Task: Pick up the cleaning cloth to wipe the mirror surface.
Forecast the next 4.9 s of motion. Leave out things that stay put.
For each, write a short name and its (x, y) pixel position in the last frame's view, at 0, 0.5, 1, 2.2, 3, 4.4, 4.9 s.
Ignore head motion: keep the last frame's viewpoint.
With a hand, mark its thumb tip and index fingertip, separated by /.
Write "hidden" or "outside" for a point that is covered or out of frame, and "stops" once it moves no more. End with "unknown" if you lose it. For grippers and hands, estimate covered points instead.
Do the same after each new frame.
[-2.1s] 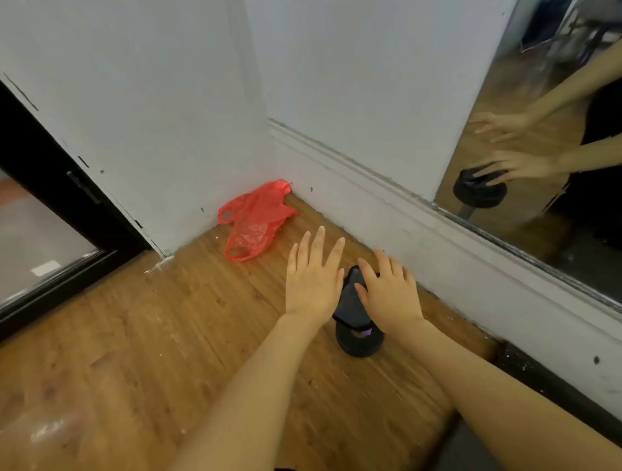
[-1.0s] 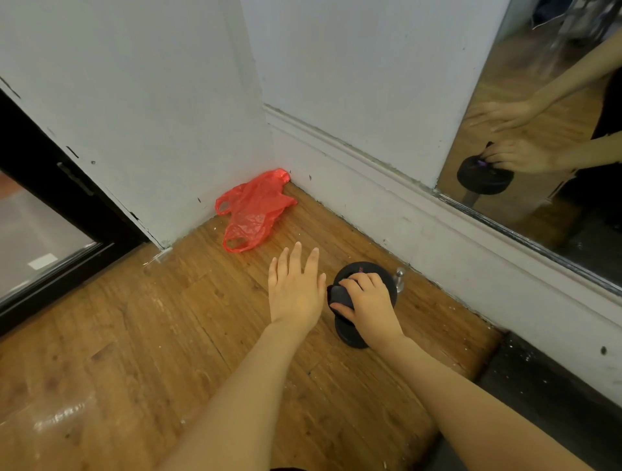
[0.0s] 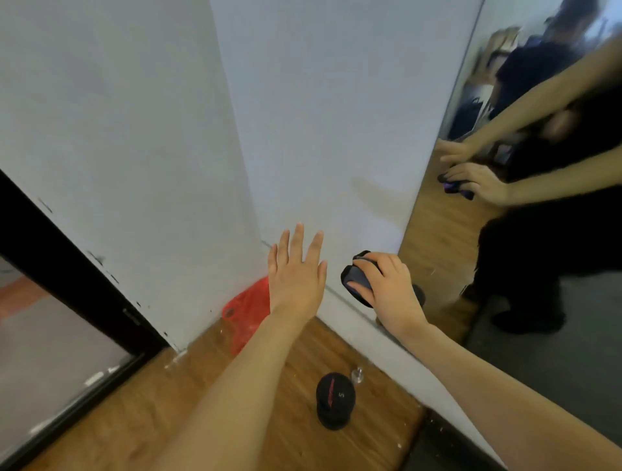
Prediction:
dark gray and purple cleaning cloth: (362, 278) outside hidden hidden hidden hidden hidden
left hand: (321, 254)/(315, 224) outside unknown
right hand: (353, 284)/(361, 262) outside unknown

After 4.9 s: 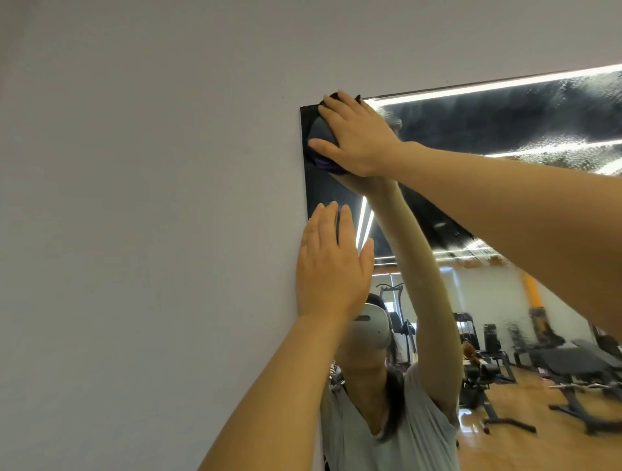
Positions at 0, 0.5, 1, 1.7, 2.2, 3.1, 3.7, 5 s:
dark gray and purple cleaning cloth: (335, 134) (405, 128) (354, 153) (337, 164) (426, 150) (419, 128) (451, 166) (478, 139)
left hand: (364, 235)/(338, 210) (364, 238)/(339, 212) (363, 235)/(337, 212) (366, 264)/(339, 229) (366, 264)/(341, 231) (397, 220)/(368, 186) (401, 219)/(369, 187) (461, 199)/(429, 166)
right hand: (311, 140)/(322, 106) (385, 127)/(396, 97) (329, 159)/(335, 123) (311, 170)/(323, 129) (402, 153)/(415, 117) (402, 128)/(413, 94) (433, 174)/(436, 137) (464, 141)/(468, 105)

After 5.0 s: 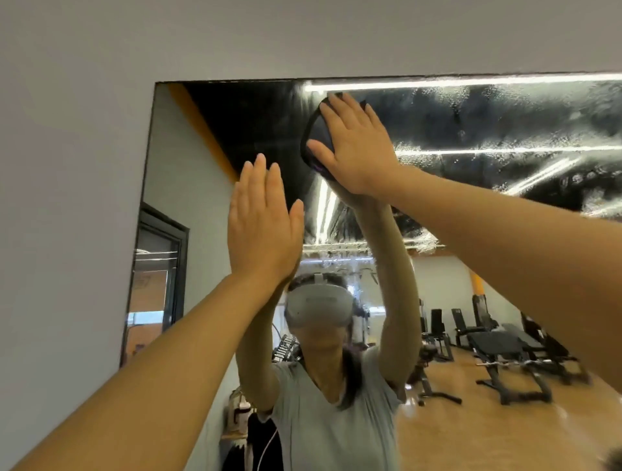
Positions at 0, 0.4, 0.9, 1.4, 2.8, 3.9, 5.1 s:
dark gray and purple cleaning cloth: (331, 137) (342, 140) (362, 119) (379, 176) (430, 149) (467, 137) (508, 189)
left hand: (295, 196)/(269, 161) (299, 206)/(277, 174) (300, 204)/(279, 173) (301, 205)/(278, 173) (301, 205)/(278, 173) (438, 197)/(407, 163) (439, 197)/(404, 164)
right hand: (312, 138)/(325, 101) (320, 140)/(335, 103) (344, 116)/(361, 82) (360, 184)/(367, 145) (414, 149)/(425, 112) (454, 141)/(456, 103) (495, 204)/(479, 162)

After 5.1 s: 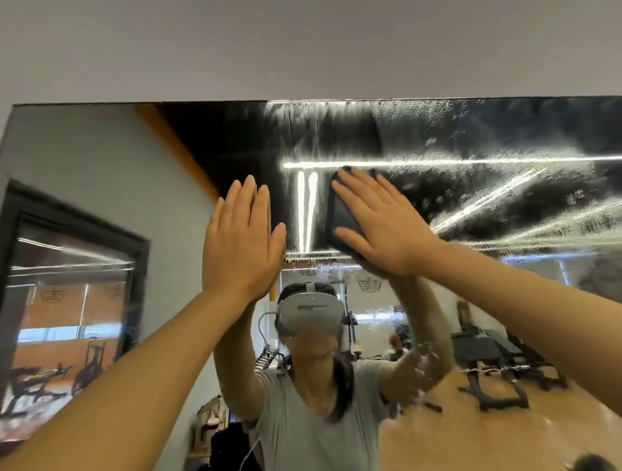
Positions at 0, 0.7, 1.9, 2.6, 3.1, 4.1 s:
dark gray and purple cleaning cloth: (357, 212) (383, 196) (415, 191) (420, 131) (447, 197) (489, 188)
left hand: (280, 220)/(260, 186) (281, 221)/(259, 188) (325, 218)/(297, 181) (423, 232)/(384, 198) stops
right hand: (336, 227)/(337, 184) (362, 206)/(369, 163) (399, 199)/(408, 154) (407, 132)/(418, 97) (437, 210)/(430, 167) (475, 196)/(469, 157)

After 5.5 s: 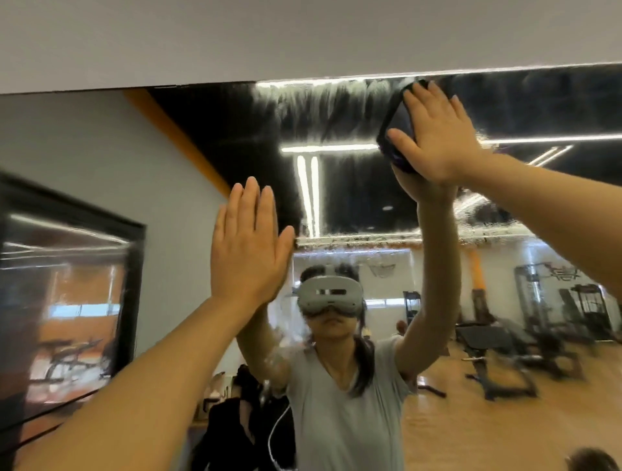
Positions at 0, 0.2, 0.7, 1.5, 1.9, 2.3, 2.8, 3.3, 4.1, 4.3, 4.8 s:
dark gray and purple cleaning cloth: (408, 127) (428, 154) (434, 167) (460, 151) (462, 143) (474, 139) (488, 162) (484, 117) (508, 132) (511, 122) (553, 173)
left hand: (288, 224)/(262, 187) (322, 222)/(288, 185) (427, 232)/(380, 202) (425, 233)/(381, 203) (426, 232)/(381, 202) (424, 232)/(381, 202) (429, 229)/(380, 202) (431, 228)/(382, 200) (428, 229)/(381, 201) (427, 230)/(381, 201) (479, 236)/(430, 199)
right hand: (392, 130)/(408, 92) (411, 160)/(420, 119) (417, 173)/(423, 127) (447, 160)/(446, 119) (452, 149)/(454, 108) (464, 140)/(470, 103) (476, 166)/(478, 128) (470, 115)/(487, 80) (495, 130)/(511, 93) (500, 117)/(518, 81) (541, 176)/(546, 135)

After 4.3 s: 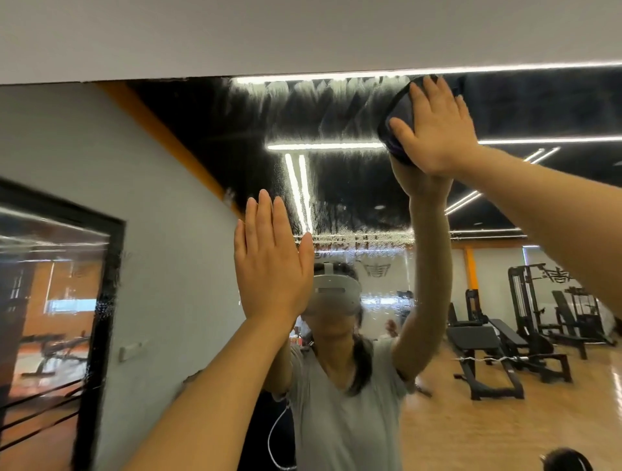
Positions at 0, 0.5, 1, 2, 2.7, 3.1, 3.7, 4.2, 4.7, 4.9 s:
dark gray and purple cleaning cloth: (410, 122) (440, 174) (446, 152) (466, 163) (485, 156) (499, 178) (500, 122) (521, 161) (518, 116) (535, 145)
left hand: (305, 227)/(272, 199) (348, 234)/(313, 198) (432, 236)/(380, 209) (427, 238)/(382, 207) (427, 240)/(383, 210) (430, 237)/(383, 210) (438, 236)/(384, 209) (440, 234)/(384, 209) (431, 240)/(384, 208) (433, 241)/(385, 210)
right hand: (395, 118)/(417, 82) (422, 176)/(438, 136) (430, 152)/(441, 112) (448, 162)/(463, 123) (468, 151)/(488, 116) (479, 181)/(488, 145) (487, 116)/(507, 83) (506, 157)/(515, 125) (507, 107)/(524, 76) (520, 142)/(528, 107)

